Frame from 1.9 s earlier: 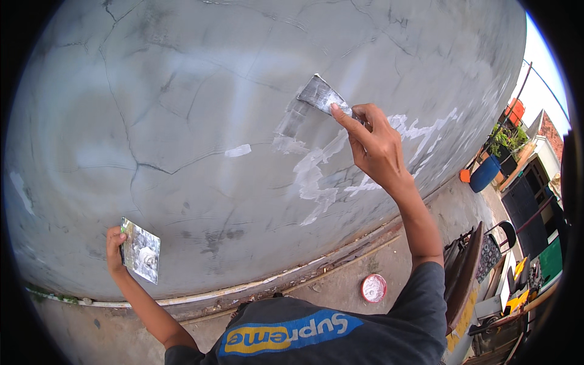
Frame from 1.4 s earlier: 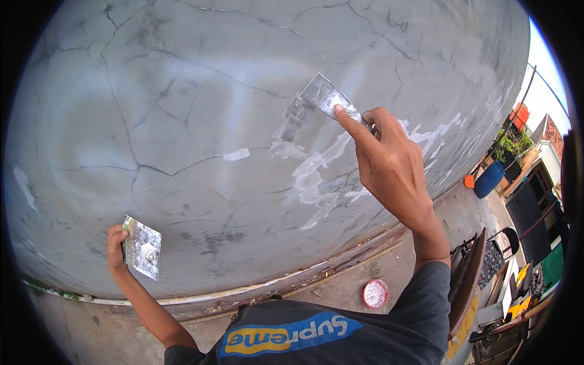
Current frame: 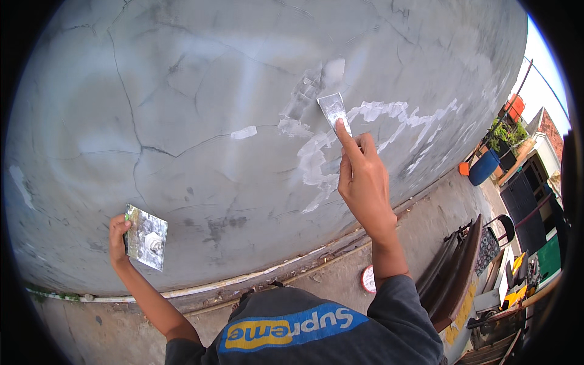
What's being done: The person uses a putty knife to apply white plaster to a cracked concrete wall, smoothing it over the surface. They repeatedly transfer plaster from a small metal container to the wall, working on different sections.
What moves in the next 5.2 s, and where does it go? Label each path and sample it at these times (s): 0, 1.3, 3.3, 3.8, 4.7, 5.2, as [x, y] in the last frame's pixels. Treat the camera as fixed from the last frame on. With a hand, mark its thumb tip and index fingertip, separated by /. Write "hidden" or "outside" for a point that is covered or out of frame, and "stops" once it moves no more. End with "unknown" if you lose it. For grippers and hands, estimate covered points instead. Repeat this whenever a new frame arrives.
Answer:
narrow putty knife with wooden handle: [339, 120] [362, 94] [362, 130] [345, 122] [344, 146] [326, 137]
right hand: [350, 151]/[342, 118] [357, 126]/[361, 96] [355, 140]/[360, 121] [333, 129]/[350, 110] [348, 152]/[350, 133] [315, 153]/[329, 131]

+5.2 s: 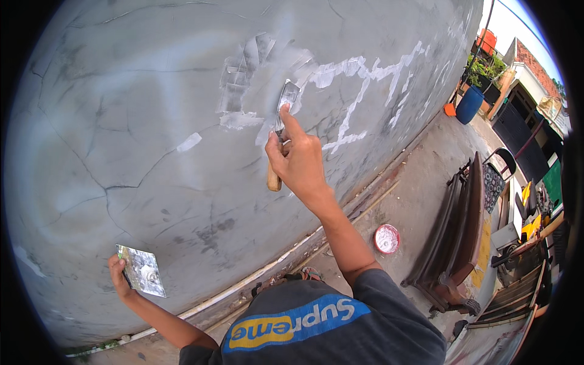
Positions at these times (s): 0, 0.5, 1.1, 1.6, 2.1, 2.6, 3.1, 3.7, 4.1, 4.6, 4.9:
narrow putty knife with wooden handle: [281, 119] [289, 118] [305, 103] [323, 101] [306, 102] [301, 88] [273, 94] [256, 169] [305, 26] [291, 46] [292, 17]
wide metal scraper holding plaster: [141, 270] [140, 270] [142, 273] [144, 273] [145, 273] [147, 272] [147, 271] [149, 266] [159, 272] [205, 281] [211, 275]
left hand: [119, 261]/[121, 255] [119, 261]/[123, 256] [122, 265]/[127, 264] [123, 264]/[129, 264] [125, 264]/[128, 261] [128, 264]/[132, 262] [128, 261]/[132, 258] [130, 256]/[137, 256] [138, 266]/[140, 259] [184, 277]/[185, 270] [188, 270]/[195, 268]
right hand: [274, 138]/[283, 111] [292, 130]/[293, 107] [304, 115]/[304, 89] [313, 112]/[315, 92] [301, 116]/[301, 89] [297, 105]/[294, 75] [272, 116]/[267, 81] [264, 186]/[252, 155] [316, 53]/[305, 22] [307, 71]/[287, 47] [305, 44]/[286, 17]

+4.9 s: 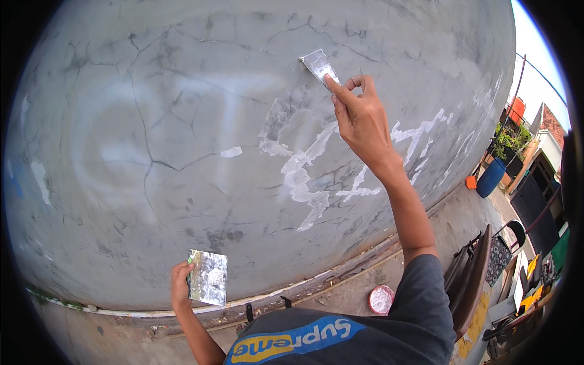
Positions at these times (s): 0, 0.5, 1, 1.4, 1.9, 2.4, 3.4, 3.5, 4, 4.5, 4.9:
narrow putty knife with wooden handle: [331, 81] [326, 89] [333, 84] [332, 80] [331, 94] [331, 90] [337, 106] [347, 83] [303, 122] [318, 112] [335, 110]
left hand: [188, 265]/[195, 266] [190, 262]/[198, 264] [192, 259]/[199, 260] [195, 258]/[204, 259] [197, 258]/[205, 259] [198, 259]/[205, 260] [199, 256]/[207, 259] stops
right hand: [337, 104]/[327, 81] [334, 113]/[323, 92] [342, 108]/[331, 88] [341, 105]/[329, 85] [334, 119]/[326, 93] [343, 118]/[330, 92] [349, 122]/[341, 97] [352, 111]/[348, 84] [297, 149]/[308, 123] [320, 129]/[324, 112] [334, 128]/[339, 112]

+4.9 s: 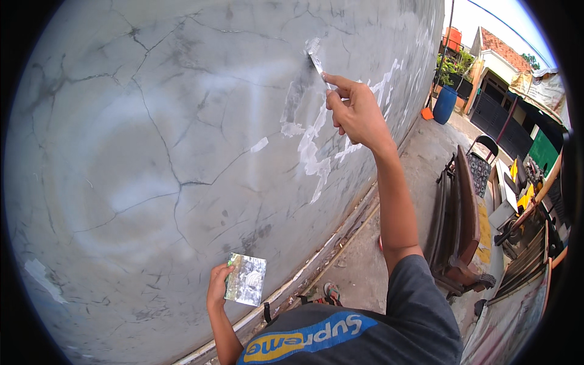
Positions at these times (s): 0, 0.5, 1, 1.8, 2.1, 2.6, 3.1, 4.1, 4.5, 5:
narrow putty knife with wooden handle: [324, 78] [317, 89] [333, 64] [324, 75] [335, 52] [305, 89] [306, 68] [299, 76] [327, 49] [326, 49]
right hand: [331, 93]/[326, 79] [332, 99]/[325, 82] [341, 82]/[333, 67] [339, 89]/[329, 76] [338, 68]/[333, 53] [316, 102]/[311, 83] [318, 82]/[309, 69] [312, 90]/[305, 75] [335, 64]/[328, 47] [335, 60]/[329, 46]

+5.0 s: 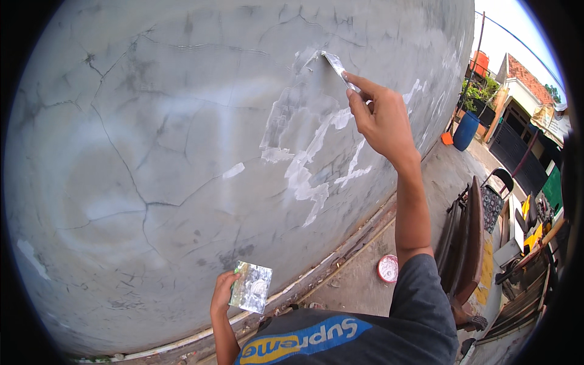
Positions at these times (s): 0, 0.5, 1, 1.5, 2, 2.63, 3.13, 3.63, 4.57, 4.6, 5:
narrow putty knife with wooden handle: [346, 78] [326, 109] [344, 92] [336, 71] [344, 66] [346, 86] [354, 78] [350, 84] [343, 73] [341, 77] [342, 78]
wide metal scraper holding plaster: [250, 287] [246, 286] [247, 285] [255, 283] [268, 279] [266, 282] [265, 280] [264, 279] [262, 285] stops
left hand: [237, 274]/[244, 276] [236, 273]/[242, 276] [235, 272]/[241, 274] [242, 272]/[249, 275] [254, 267]/[261, 271] [253, 270]/[260, 272] [252, 269]/[259, 271] [250, 266]/[256, 268] [250, 272]/[256, 276] stops
right hand: [353, 92]/[349, 75] [336, 125]/[332, 107] [350, 107]/[346, 91] [338, 87]/[336, 71] [348, 87]/[347, 66] [352, 100]/[348, 83] [361, 94]/[357, 79] [352, 97]/[351, 81] [343, 85]/[343, 71] [341, 89]/[340, 75] [340, 89]/[340, 79]

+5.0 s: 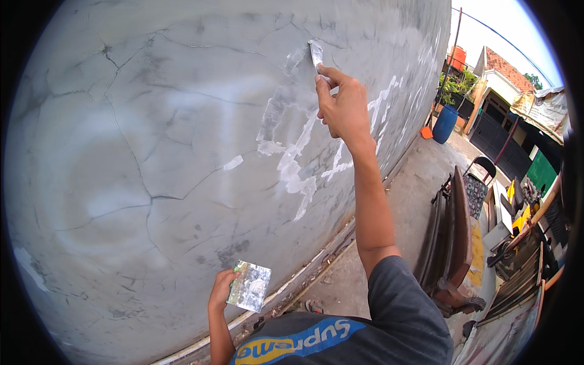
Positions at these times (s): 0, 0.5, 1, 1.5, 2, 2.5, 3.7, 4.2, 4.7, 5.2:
narrow putty knife with wooden handle: [319, 68] [320, 70] [314, 71] [323, 70] [325, 61] [312, 65] [309, 80] [312, 83] [315, 73] [362, 88]
right hand: [318, 78]/[317, 69] [321, 83]/[319, 74] [312, 88]/[313, 72] [329, 87]/[323, 70] [329, 78]/[325, 61] [306, 90]/[310, 67] [309, 98]/[307, 81] [318, 98]/[316, 82] [308, 95]/[313, 73] [365, 90]/[358, 89]

